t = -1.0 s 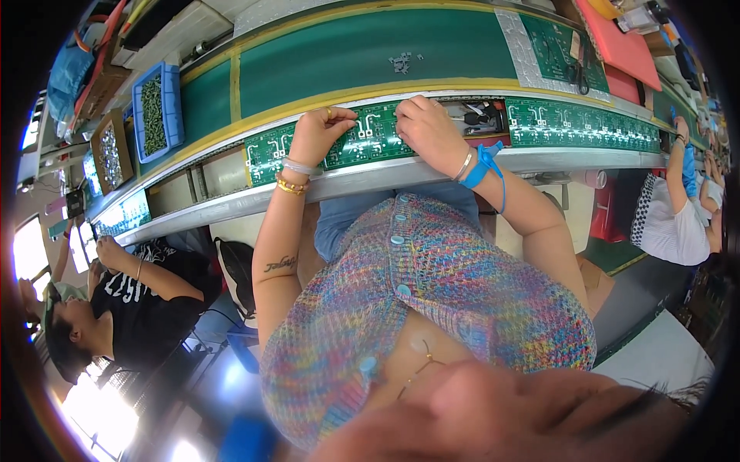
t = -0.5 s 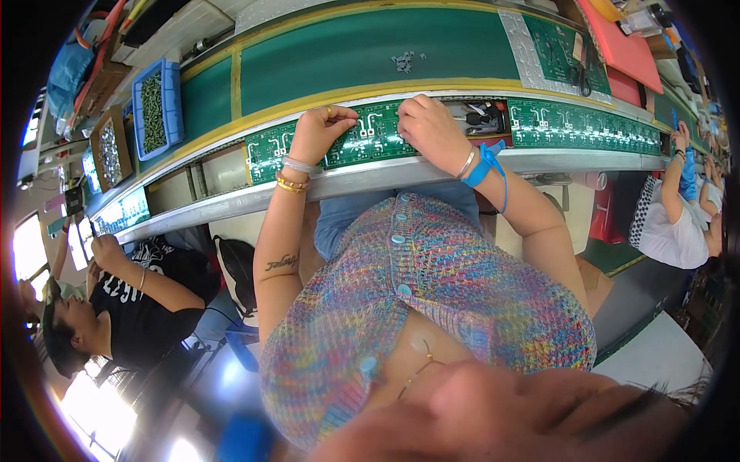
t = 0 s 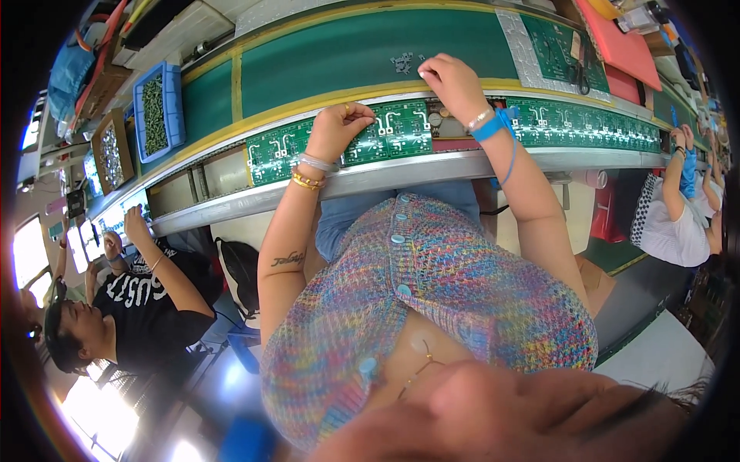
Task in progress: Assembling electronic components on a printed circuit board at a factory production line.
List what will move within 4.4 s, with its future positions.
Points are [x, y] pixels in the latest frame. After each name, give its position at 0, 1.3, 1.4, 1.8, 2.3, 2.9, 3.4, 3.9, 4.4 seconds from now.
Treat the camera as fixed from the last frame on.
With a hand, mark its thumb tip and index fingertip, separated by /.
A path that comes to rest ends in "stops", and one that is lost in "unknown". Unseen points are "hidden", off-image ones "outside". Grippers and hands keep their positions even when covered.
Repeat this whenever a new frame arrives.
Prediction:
small gray electronic component: [421, 73] [412, 119] [408, 131] [403, 132] [404, 134] hidden hidden hidden hidden
small gray electronic component: hidden [397, 69] [399, 70] [384, 69] [363, 115] [373, 119] [385, 119] hidden hidden
small gray electronic component: hidden hidden hidden hidden hidden [401, 65] [407, 65] [405, 109] [390, 132]
left hand: [371, 121]/[371, 117] [398, 75]/[391, 71] [398, 74]/[391, 69] [385, 73]/[380, 69] [360, 119]/[361, 111] [372, 122]/[371, 115] [385, 122]/[382, 119] [391, 88]/[387, 84] [392, 71]/[388, 67]
right hand: [421, 79]/[423, 77] [417, 122]/[418, 117] [413, 132]/[413, 128] [410, 136]/[410, 132] [410, 138]/[411, 134] [407, 70]/[412, 67] [408, 68]/[412, 65] [410, 111]/[411, 108] [396, 136]/[396, 132]

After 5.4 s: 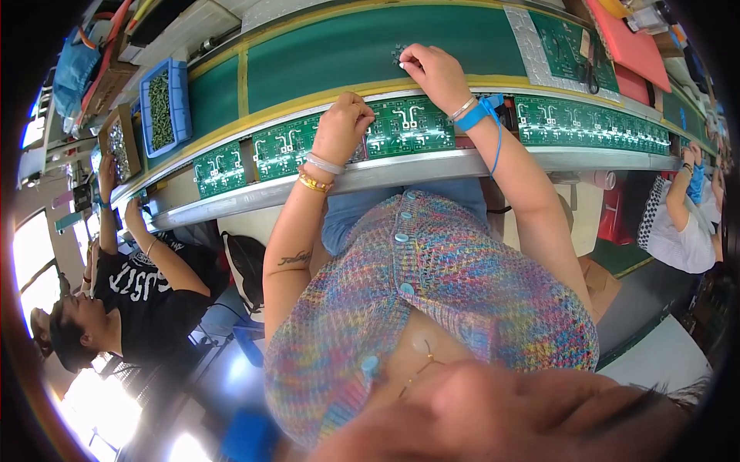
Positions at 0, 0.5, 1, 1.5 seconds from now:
green printed circuit board: [293, 147] [293, 147] [289, 149] [316, 141]
small gray electronic component: [401, 62] [385, 123] [379, 132] hidden
left hand: [372, 119]/[369, 119] [353, 120]/[350, 113] [300, 145]/[273, 134] [331, 149]/[305, 129]
right hand: [405, 67]/[407, 64] [389, 124]/[388, 117] [384, 136]/[384, 132] [390, 116]/[391, 111]

